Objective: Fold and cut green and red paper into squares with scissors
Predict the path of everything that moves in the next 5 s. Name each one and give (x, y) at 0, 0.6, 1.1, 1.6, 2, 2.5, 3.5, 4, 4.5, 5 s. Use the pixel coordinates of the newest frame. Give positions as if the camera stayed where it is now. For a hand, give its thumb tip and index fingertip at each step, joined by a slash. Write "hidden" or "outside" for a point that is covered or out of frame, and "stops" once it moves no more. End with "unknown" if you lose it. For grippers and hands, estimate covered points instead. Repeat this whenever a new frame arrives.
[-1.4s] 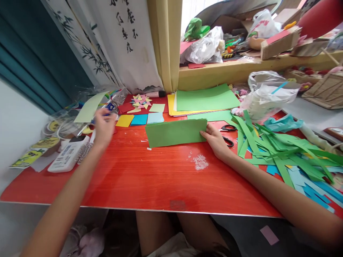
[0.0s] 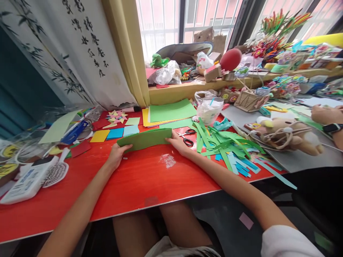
red paper square: (80, 148) (80, 148) (80, 148) (80, 148) (80, 148) (80, 148) (80, 148) (77, 148) (72, 145) (136, 146)
left hand: (132, 145)/(131, 140) (130, 144)/(129, 139) (130, 144)/(130, 137) (133, 145)/(132, 139) (133, 145)/(132, 140) (133, 145)/(133, 140) (91, 151)/(81, 145) (81, 149)/(78, 149) (71, 147)/(71, 143) (134, 152)/(138, 150)

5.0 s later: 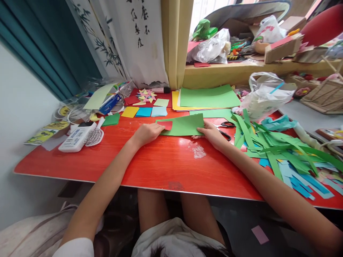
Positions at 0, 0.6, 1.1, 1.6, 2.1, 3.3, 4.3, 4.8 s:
left hand: (162, 133)/(165, 131) (159, 123)/(157, 121) (160, 123)/(157, 121) (162, 129)/(163, 124) (162, 127)/(162, 120) (161, 126)/(161, 118) (162, 129)/(159, 128) (160, 125)/(159, 121)
right hand: (196, 129)/(194, 118) (197, 128)/(195, 120) (199, 125)/(197, 118) (201, 126)/(198, 116) (202, 125)/(200, 115) (202, 126)/(199, 115) (200, 127)/(196, 119) (201, 125)/(198, 118)

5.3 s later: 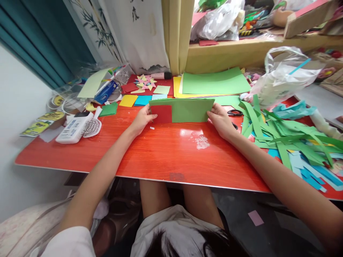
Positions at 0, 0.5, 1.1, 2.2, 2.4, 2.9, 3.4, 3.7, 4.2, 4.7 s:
left hand: (158, 116)/(158, 106) (160, 118)/(162, 108) (160, 120)/(161, 114) (160, 118)/(160, 105) (161, 117)/(156, 97) (157, 115)/(159, 101) (156, 115)/(160, 100) (155, 116)/(161, 99) (158, 116)/(158, 102) (160, 117)/(160, 104)
right hand: (205, 112)/(204, 106) (203, 114)/(200, 103) (203, 114)/(200, 107) (206, 113)/(206, 103) (207, 112)/(210, 97) (209, 110)/(211, 97) (211, 110)/(210, 98) (210, 110)/(211, 96) (208, 111)/(206, 102) (205, 113)/(203, 101)

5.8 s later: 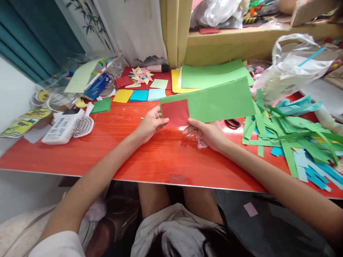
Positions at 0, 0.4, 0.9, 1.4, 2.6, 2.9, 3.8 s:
stack of green paper strips: (206, 104) (210, 104) (209, 105) (209, 106) (208, 107) (185, 101) (170, 85)
red paper square: (175, 114) (177, 116) (177, 116) (176, 117) (174, 120) (162, 113) (150, 102)
black-handled scissors: (231, 123) (231, 123) (231, 123) (231, 123) hidden hidden (210, 116)
left hand: (171, 119)/(172, 108) (176, 121)/(176, 112) (176, 122)/(176, 112) (176, 123)/(175, 111) (181, 126)/(180, 128) (169, 117)/(168, 122) (158, 106)/(159, 111)
right hand: (189, 118)/(189, 124) (190, 120)/(190, 125) (188, 121)/(189, 125) (188, 121)/(188, 127) (185, 125)/(186, 135) (212, 99)/(208, 103) (215, 121)/(213, 119)

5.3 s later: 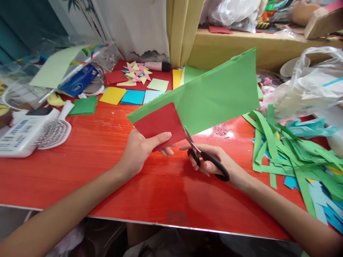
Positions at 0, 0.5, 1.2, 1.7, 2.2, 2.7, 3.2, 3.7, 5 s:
stack of green paper strips: (201, 102) (202, 104) (202, 105) (204, 108) (206, 107) (207, 106) (204, 109) (199, 109) (187, 120)
red paper square: (161, 127) (162, 129) (161, 129) (162, 130) (163, 130) (163, 130) (163, 131) (163, 131) (167, 137)
left hand: (172, 133)/(171, 142) (173, 135)/(172, 151) (172, 135)/(168, 155) (172, 138)/(164, 159) (173, 138)/(168, 158) (173, 138)/(168, 157) (174, 139)/(168, 158) (174, 139)/(169, 156) (176, 143)/(173, 158)
right hand: (201, 165)/(181, 152) (198, 163)/(182, 155) (183, 167)/(183, 161) (181, 166)/(186, 163) (179, 166)/(190, 167) (180, 164)/(190, 167) (182, 164)/(189, 167) (181, 161)/(188, 167) (179, 159)/(192, 170)

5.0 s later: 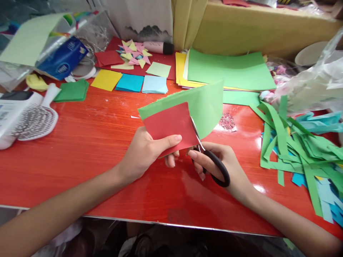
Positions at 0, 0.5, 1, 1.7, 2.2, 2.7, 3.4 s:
stack of green paper strips: (197, 109) (196, 109) (197, 111) (197, 114) (194, 116) (200, 116) (200, 116)
red paper square: (171, 128) (171, 127) (172, 130) (173, 132) (170, 128) (174, 133) (175, 135)
left hand: (183, 136)/(178, 154) (182, 136)/(178, 152) (184, 137)/(179, 153) (184, 138)/(179, 151) (180, 136)/(175, 141) (185, 141)/(181, 149) (187, 143)/(183, 153)
right hand: (185, 154)/(199, 167) (186, 152)/(200, 167) (185, 151)/(199, 167) (184, 150)/(202, 165) (193, 143)/(188, 158) (192, 144)/(197, 168) (188, 147)/(197, 166)

